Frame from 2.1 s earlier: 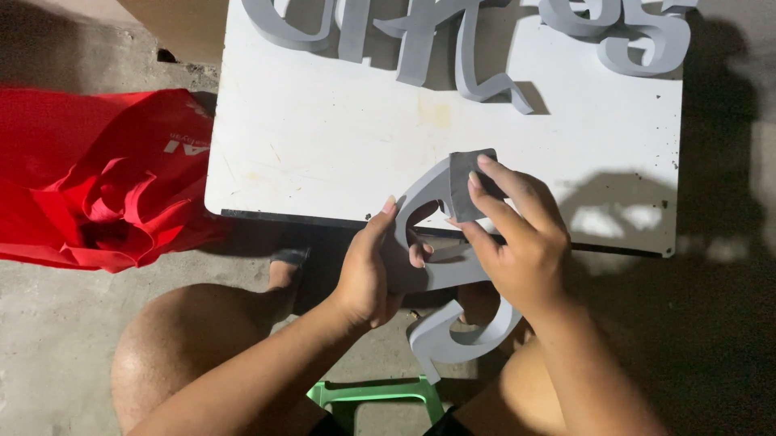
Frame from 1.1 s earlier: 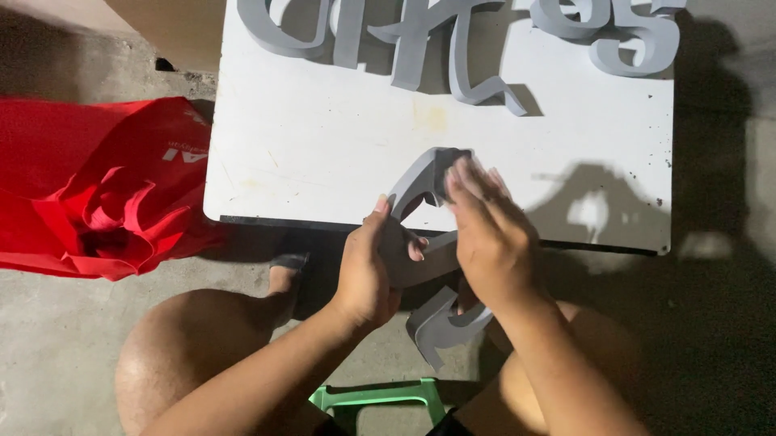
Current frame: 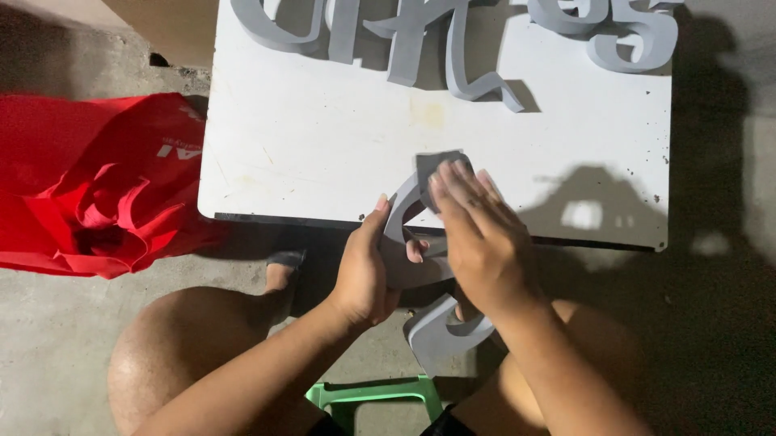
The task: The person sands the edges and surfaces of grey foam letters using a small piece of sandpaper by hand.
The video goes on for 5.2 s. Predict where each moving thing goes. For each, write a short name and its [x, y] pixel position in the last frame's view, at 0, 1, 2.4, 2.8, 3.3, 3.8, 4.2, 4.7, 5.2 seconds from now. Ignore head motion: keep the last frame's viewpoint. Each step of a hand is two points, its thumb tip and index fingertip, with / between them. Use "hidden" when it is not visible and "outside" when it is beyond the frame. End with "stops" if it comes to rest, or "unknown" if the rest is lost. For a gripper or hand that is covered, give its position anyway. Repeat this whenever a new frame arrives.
large grey foam letter S: [436, 266] [464, 271] [445, 275] [436, 276] [454, 271] [465, 284] [464, 295] [454, 280] [458, 278]
small grey sandpaper piece: [440, 176] [548, 157] [474, 187] [465, 193] [481, 174] [516, 195] [539, 199] [495, 222] [521, 199]
left hand: [383, 199]/[423, 208] [397, 201]/[440, 212] [393, 208]/[433, 213] [400, 205]/[437, 211] [392, 205]/[430, 208] [399, 203]/[442, 218] [417, 216]/[452, 253] [408, 213]/[440, 253] [404, 204]/[446, 227]
right hand: [437, 209]/[433, 186] [563, 177]/[554, 150] [448, 209]/[455, 195] [434, 222]/[439, 206] [464, 199]/[466, 185] [487, 205]/[551, 142] [524, 179]/[527, 207] [471, 214]/[491, 228] [488, 186]/[504, 200]

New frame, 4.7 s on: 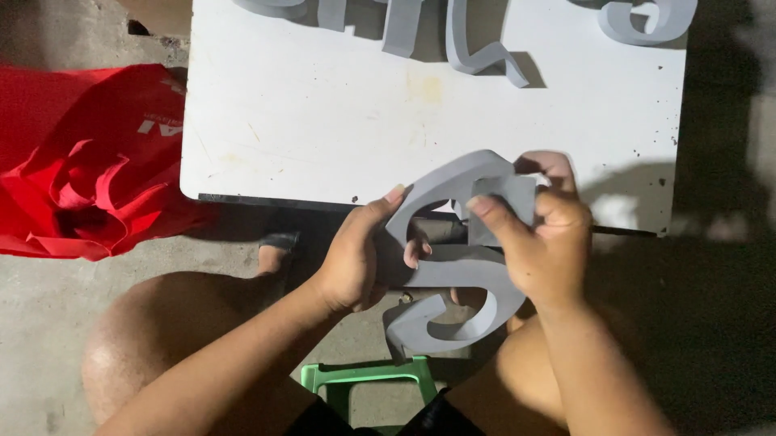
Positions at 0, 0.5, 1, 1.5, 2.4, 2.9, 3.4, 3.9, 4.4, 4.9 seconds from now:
large grey foam letter S: [458, 269] [462, 266] [449, 261] [453, 262] [453, 267] [458, 260] [449, 262] [442, 246] [426, 255] [438, 257]
small grey sandpaper piece: [502, 208] [531, 184] [485, 207] [585, 168] [527, 175] [495, 175] [479, 169] [455, 161] [441, 175] [464, 163]
left hand: [411, 197]/[444, 240] [406, 188]/[450, 213] [406, 191]/[443, 216] [400, 191]/[426, 235] [409, 195]/[433, 238] [392, 181]/[430, 196] [389, 177]/[427, 186] [382, 174]/[412, 188] [383, 181]/[413, 200] [393, 186]/[429, 203]
right hand: [477, 199]/[498, 214] [496, 169]/[513, 184] [460, 199]/[482, 204] [572, 183]/[558, 184] [507, 176]/[589, 94] [462, 215]/[484, 163] [475, 197]/[462, 168] [472, 185]/[464, 156] [435, 197]/[427, 171] [461, 186]/[463, 157]

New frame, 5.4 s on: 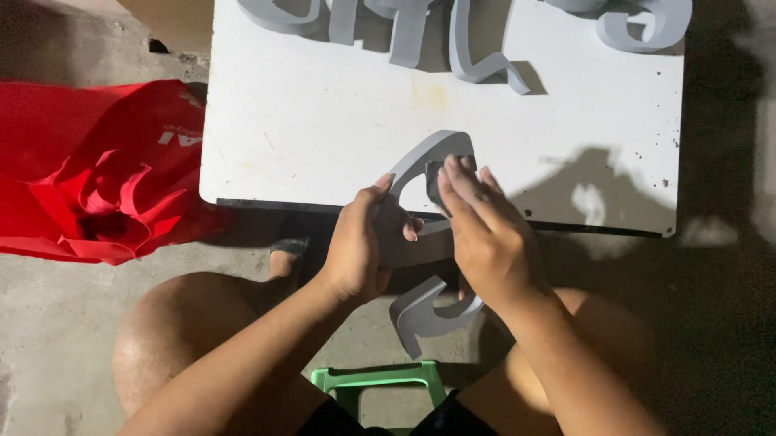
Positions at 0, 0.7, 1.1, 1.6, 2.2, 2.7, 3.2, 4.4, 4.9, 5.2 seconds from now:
large grey foam letter S: [434, 242] [431, 237] [441, 247] [427, 236] [433, 245] [429, 239] [427, 245] [428, 213] [452, 276] [454, 307]
small grey sandpaper piece: [444, 182] [438, 161] [452, 142] [440, 165] [449, 148] [438, 150] [442, 147] [459, 184] [525, 153] [492, 176]
left hand: [388, 184]/[420, 210] [378, 177]/[413, 193] [393, 181]/[427, 197] [386, 170]/[416, 186] [390, 178]/[422, 196] [381, 179]/[414, 200] [389, 175]/[419, 198] [363, 159]/[397, 162] [388, 192]/[430, 199] [401, 206]/[427, 245]
right hand: [446, 204]/[441, 180] [438, 187]/[434, 160] [454, 167]/[452, 137] [436, 193]/[433, 165] [447, 175]/[446, 144] [437, 176]/[435, 148] [438, 176]/[434, 149] [474, 205]/[468, 185] [549, 170]/[539, 129] [474, 253]/[484, 164]

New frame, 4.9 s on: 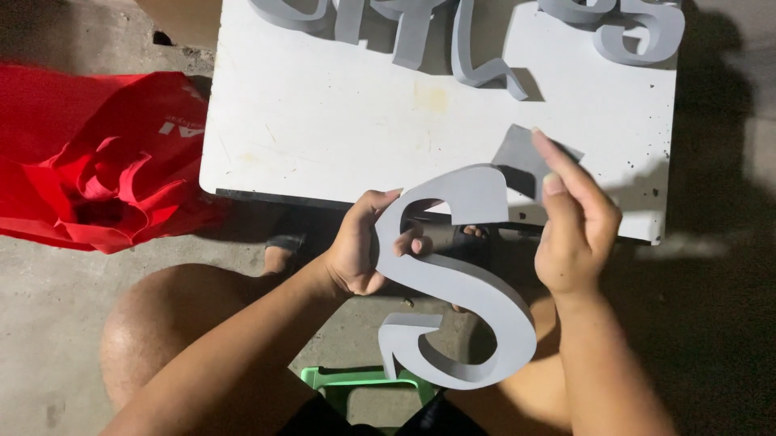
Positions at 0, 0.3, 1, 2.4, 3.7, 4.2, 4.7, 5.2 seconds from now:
large grey foam letter S: [453, 280] [456, 309] [461, 298] [475, 151] [468, 148] [489, 193] [467, 184] [463, 217]
small grey sandpaper piece: [531, 161] [499, 182] [499, 179] [628, 135] [624, 188] [622, 198] [601, 209] [607, 213]
left hand: [394, 194]/[435, 203] [407, 208]/[431, 248] [413, 208]/[451, 237] [427, 228]/[457, 206] [381, 188]/[404, 169] [410, 214]/[431, 197] [397, 197]/[404, 178] [389, 227]/[401, 205]
right hand: [554, 179]/[545, 139] [479, 256]/[491, 170] [519, 204]/[489, 198] [650, 204]/[628, 166] [574, 208]/[627, 162] [594, 178]/[599, 175] [569, 194]/[576, 189] [577, 231]/[602, 202]

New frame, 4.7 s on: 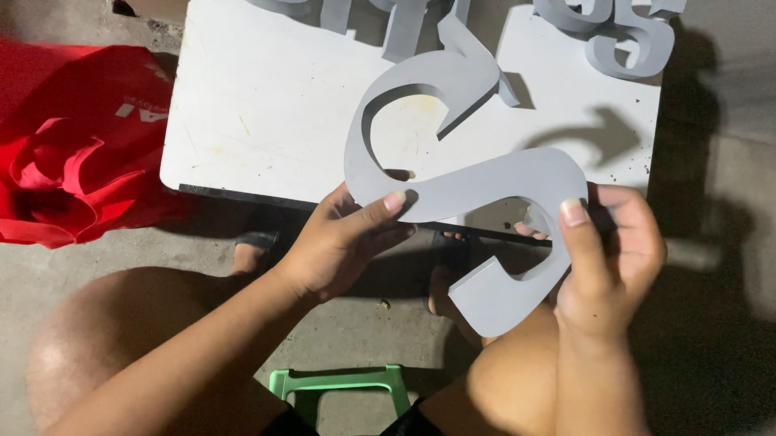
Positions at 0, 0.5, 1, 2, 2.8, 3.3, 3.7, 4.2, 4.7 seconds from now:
large grey foam letter S: [467, 190] [465, 226] [433, 197] [425, 192] [429, 187] [416, 168] [408, 162] [432, 148] [464, 154]
small grey sandpaper piece: [601, 224] [607, 228] [561, 187] [477, 178] [571, 143] [568, 172] [580, 191] [562, 206] [600, 237]
left hand: [394, 201]/[400, 179] [389, 235]/[402, 211] [390, 215]/[400, 214] [390, 204]/[406, 167] [391, 193]/[404, 144] [374, 168]/[382, 129] [361, 158]/[366, 111] [357, 159]/[377, 113] [432, 268]/[429, 186]
right hand: [572, 207]/[576, 202] [577, 246]/[601, 216] [576, 207]/[569, 196] [452, 207]/[446, 190] [599, 151]/[585, 138] [552, 178]/[584, 174] [587, 168]/[570, 163] [524, 227]/[510, 181] [571, 234]/[536, 213]

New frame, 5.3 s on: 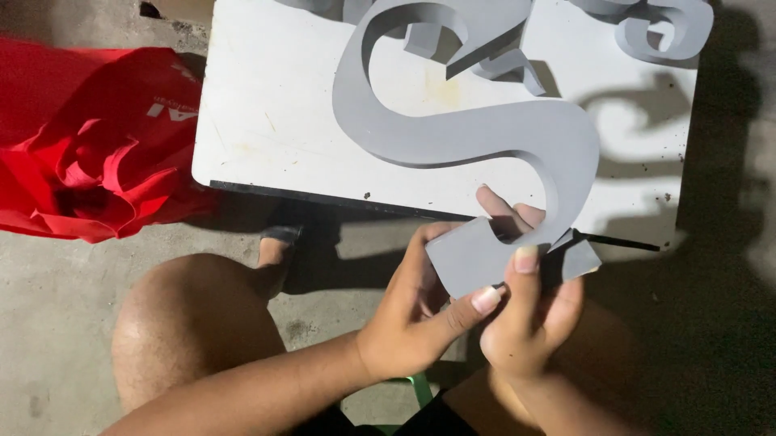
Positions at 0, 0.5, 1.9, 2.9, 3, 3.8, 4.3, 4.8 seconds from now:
large grey foam letter S: [467, 133] [492, 118] [462, 151] [505, 272] [498, 276] [444, 254] [435, 306] [435, 313]
small grey sandpaper piece: [570, 259] [592, 241] [499, 257] [612, 190] [582, 195] [575, 196] [435, 220] [434, 228]
left hand: [489, 297]/[474, 240] [452, 280]/[442, 244] [390, 216]/[360, 112] [435, 298]/[459, 203] [436, 293]/[454, 196] [399, 244]/[414, 140] [402, 257]/[430, 153] [416, 282]/[429, 166]
right hand: [522, 253]/[529, 216] [593, 239]/[544, 209] [499, 257]/[442, 257] [606, 184]/[587, 191] [580, 188]/[578, 201] [586, 190]/[594, 205] [450, 248]/[426, 235] [450, 256]/[432, 233]

